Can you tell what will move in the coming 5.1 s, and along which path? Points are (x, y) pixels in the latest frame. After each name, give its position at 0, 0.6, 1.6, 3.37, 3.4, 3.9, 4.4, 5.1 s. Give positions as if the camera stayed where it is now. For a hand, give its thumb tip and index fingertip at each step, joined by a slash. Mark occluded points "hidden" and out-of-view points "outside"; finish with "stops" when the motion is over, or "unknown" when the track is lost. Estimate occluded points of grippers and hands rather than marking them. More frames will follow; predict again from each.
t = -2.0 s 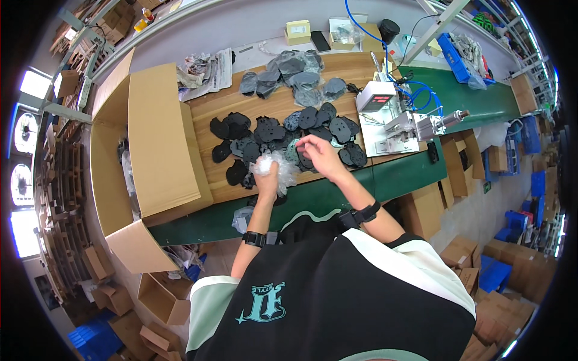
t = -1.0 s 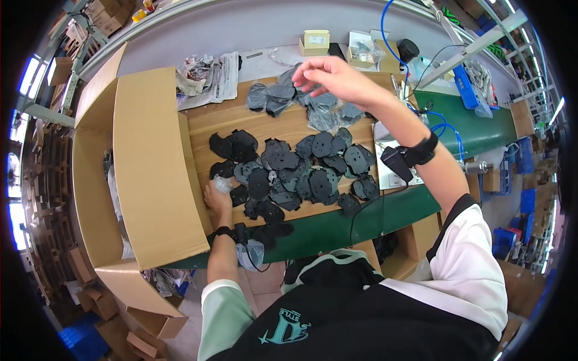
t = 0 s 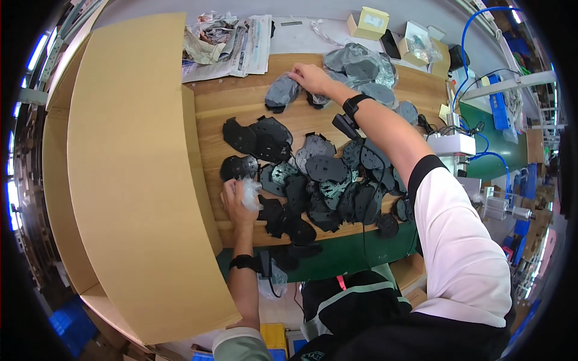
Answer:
bunch of empty clear plastic bags: hidden (346, 156) (339, 127) (337, 112) (339, 116) (370, 139) (382, 106) (381, 120)
bagged black plastic plate: (282, 92) (331, 173) hidden hidden hidden hidden hidden hidden
bagged black plastic plate: (363, 70) (363, 70) (363, 70) (363, 70) (363, 70) (363, 70) (363, 70) (353, 96)
right hand: (290, 74)/(295, 73) (355, 130)/(355, 141) (328, 98)/(336, 103) (332, 99)/(334, 96) (335, 101)/(336, 99) (358, 102)/(359, 93) (362, 93)/(349, 64) (359, 94)/(362, 80)

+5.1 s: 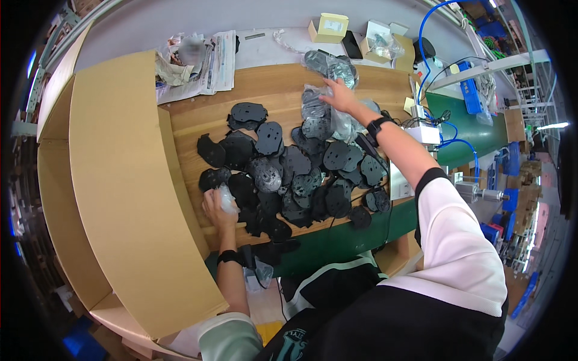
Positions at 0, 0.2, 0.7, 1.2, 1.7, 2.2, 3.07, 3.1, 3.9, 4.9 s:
bunch of empty clear plastic bags: (343, 120) (328, 120) (344, 128) (332, 140) (348, 154) (342, 161) (370, 133) (369, 133) (354, 132) (331, 112)
bagged black plastic plate: (314, 101) (309, 108) (302, 110) hidden hidden hidden hidden hidden hidden hidden
right hand: (321, 98)/(323, 84) (304, 97)/(308, 95) (338, 109)/(340, 102) (324, 116)/(329, 115) (339, 123)/(349, 114) (335, 134)/(343, 131) (370, 113)/(377, 114) (368, 116)/(373, 114) (346, 109)/(351, 97) (318, 85)/(320, 85)

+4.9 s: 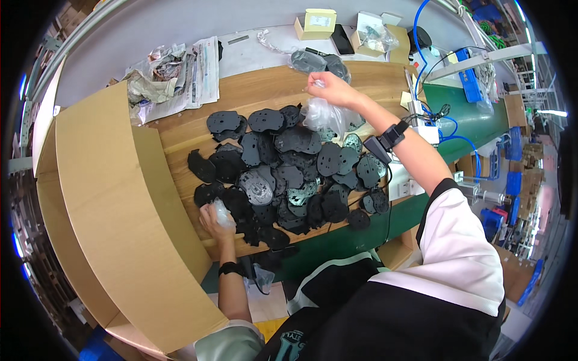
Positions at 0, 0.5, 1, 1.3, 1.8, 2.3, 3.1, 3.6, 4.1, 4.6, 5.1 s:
crumpled wad of clear plastic bags: (222, 214) (224, 216) (221, 213) (223, 213) (222, 214) (223, 209) (235, 244) (330, 279) (329, 297) (281, 316) (280, 309)
bunch of empty clear plastic bags: (324, 116) (316, 85) (362, 93) (332, 114) (361, 96) (366, 131) (384, 228) (326, 241) (347, 298) (315, 329) (311, 310)
bagged black plastic plate: (307, 61) (304, 66) (318, 78) (328, 87) (322, 98) stops
bagged black plastic plate: (337, 68) (337, 68) (337, 68) (337, 68) (340, 67) (352, 99) hidden hidden hidden hidden hidden
left hand: (225, 212)/(216, 204) (228, 214)/(218, 207) (224, 211)/(216, 204) (225, 212)/(215, 204) (226, 213)/(215, 205) (226, 208)/(216, 202) (238, 241)/(224, 231) (355, 287)/(348, 281) (345, 300)/(337, 289) (287, 319)/(283, 310) (278, 313)/(279, 297)
right hand: (309, 88)/(311, 87) (292, 73)/(300, 57) (325, 95)/(328, 95) (326, 95)/(331, 96) (350, 83)/(358, 75) (364, 110)/(366, 112) (405, 206)/(388, 197) (334, 234)/(322, 233) (330, 280)/(319, 285) (307, 310)/(292, 308) (318, 294)/(317, 291)

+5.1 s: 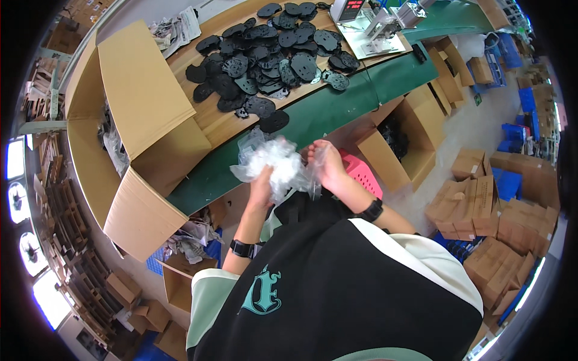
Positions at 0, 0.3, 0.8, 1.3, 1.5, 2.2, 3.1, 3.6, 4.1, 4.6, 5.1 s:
crumpled wad of clear plastic bags: (275, 166) (282, 183) (275, 202) (298, 256) (319, 264) (386, 294) (448, 255) (490, 210) (509, 159) (518, 129) (516, 94)
left hand: (270, 165)/(272, 154) (287, 183)/(274, 167) (276, 205)/(269, 191) (305, 260)/(300, 248) (322, 271)/(318, 255) (387, 308)/(407, 296) (452, 258)/(458, 253) (489, 207)/(493, 204) (509, 160)/(511, 156) (520, 132)/(521, 123) (516, 96)/(517, 90)
right hand: (312, 146)/(311, 144) (288, 147)/(288, 143) (296, 193)/(273, 189) (288, 270)/(297, 246) (315, 267)/(317, 252) (391, 278)/(385, 273) (446, 250)/(442, 244) (493, 208)/(491, 202) (512, 156)/(507, 151) (516, 125)/(512, 122) (516, 91)/(513, 90)

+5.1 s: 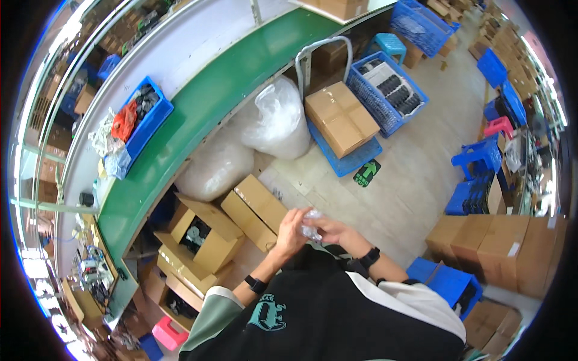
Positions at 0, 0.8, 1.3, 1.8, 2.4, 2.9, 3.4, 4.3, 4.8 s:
crumpled wad of clear plastic bags: (311, 226) (264, 151) (271, 132) (290, 133) (280, 144) hidden hidden hidden hidden
large translucent plastic sack: (275, 120) (275, 120) (283, 122) (282, 124) (279, 119) (287, 110) (293, 105) (276, 102) (261, 118)
left hand: (310, 231)/(310, 210) (265, 146)/(262, 147) (272, 127)/(271, 127) (294, 130)/(290, 131) (279, 146)/(277, 145) (292, 110)/(288, 106) (293, 110)/(288, 108) (258, 143)/(250, 138) (248, 136)/(248, 136)
right hand: (304, 219)/(297, 217) (271, 125)/(278, 113) (300, 118)/(305, 116) (294, 108)/(295, 106) (289, 91)/(293, 94) (304, 68)/(298, 74) (304, 63)/(312, 54) (310, 62)/(305, 63) (267, 123)/(268, 122)

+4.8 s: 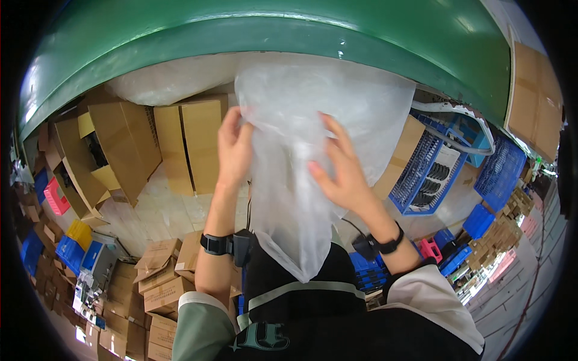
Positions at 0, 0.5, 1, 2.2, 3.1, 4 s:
large translucent plastic sack: (312, 135) (304, 125) (317, 112) (299, 88) (274, 99) (274, 99)
left hand: (255, 118)/(256, 110) (257, 103)/(252, 90) (279, 116)/(289, 108) (288, 82)/(279, 73) (244, 289)/(251, 286) (154, 284)/(158, 283)
right hand: (310, 166)/(314, 149) (308, 167)/(320, 133) (318, 104)/(336, 112) (308, 95)/(308, 67) (315, 198)/(318, 194) (123, 263)/(129, 266)

